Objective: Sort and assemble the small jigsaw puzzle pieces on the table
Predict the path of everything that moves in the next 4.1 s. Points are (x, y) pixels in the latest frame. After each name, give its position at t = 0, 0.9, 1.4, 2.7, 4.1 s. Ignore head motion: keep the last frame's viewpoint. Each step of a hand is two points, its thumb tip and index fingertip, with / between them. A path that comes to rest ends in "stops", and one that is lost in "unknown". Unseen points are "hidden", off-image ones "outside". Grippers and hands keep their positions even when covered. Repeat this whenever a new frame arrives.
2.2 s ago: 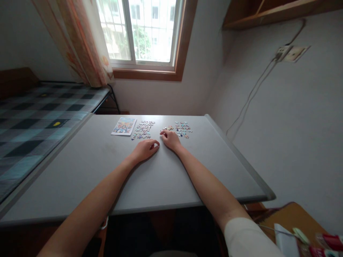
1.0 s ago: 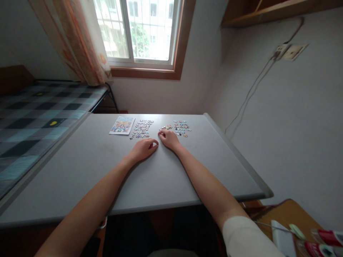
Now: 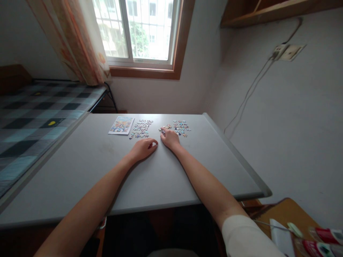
small light-colored jigsaw piece: hidden (157, 136) (157, 138) (155, 134) (154, 124)
left hand: (157, 146)/(158, 145) (156, 146)/(158, 145) (156, 146)/(157, 145) (153, 139)/(153, 138) (155, 141)/(155, 144)
right hand: (162, 134)/(161, 129) (156, 135)/(156, 135) (157, 138)/(157, 136) (156, 132)/(154, 133) (154, 124)/(154, 125)

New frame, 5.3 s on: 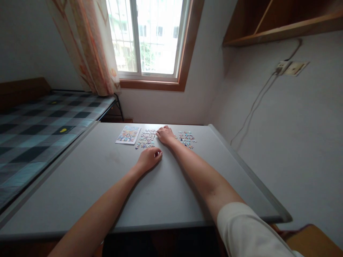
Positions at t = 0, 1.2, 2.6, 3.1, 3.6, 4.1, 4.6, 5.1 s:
small dark blue jigsaw piece: hidden hidden hidden (169, 144) (168, 144) (162, 148) (161, 151) (160, 150)
right hand: (155, 133)/(157, 135) (169, 145)/(168, 144) (170, 145)/(168, 145) (169, 145)/(168, 141) (169, 146)/(168, 141) (163, 149)/(162, 146) (162, 151)/(159, 148) (161, 152)/(160, 149)

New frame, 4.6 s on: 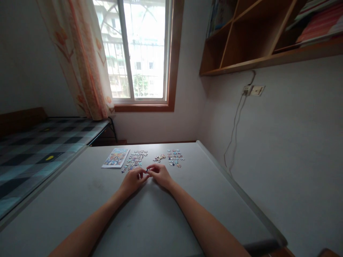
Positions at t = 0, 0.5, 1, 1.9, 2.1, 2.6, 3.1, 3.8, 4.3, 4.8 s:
right hand: (147, 172)/(146, 170) (147, 173)/(146, 170) (148, 172)/(146, 171) (150, 171)/(149, 174) (150, 173)/(149, 175) (148, 172)/(147, 172) (148, 173)/(147, 175) stops

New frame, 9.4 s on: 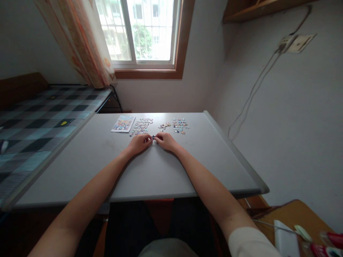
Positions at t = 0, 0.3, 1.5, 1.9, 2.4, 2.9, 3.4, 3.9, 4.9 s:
small dark blue jigsaw piece: (153, 137) (153, 137) (153, 137) (153, 137) (154, 137) (154, 138) (153, 137) (153, 138) (187, 130)
right hand: (155, 139)/(155, 141) (155, 139)/(155, 141) (155, 139)/(155, 141) (155, 138)/(155, 140) (155, 138)/(155, 140) (155, 139)/(155, 141) (155, 138)/(155, 140) (155, 140)/(155, 141) (188, 129)/(188, 129)

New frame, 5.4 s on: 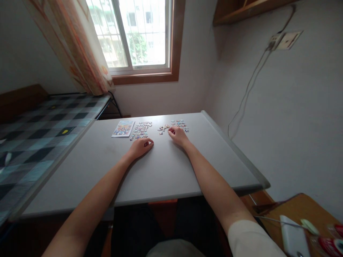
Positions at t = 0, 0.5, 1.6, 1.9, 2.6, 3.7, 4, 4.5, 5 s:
right hand: (170, 132)/(168, 133) (161, 140)/(159, 140) stops

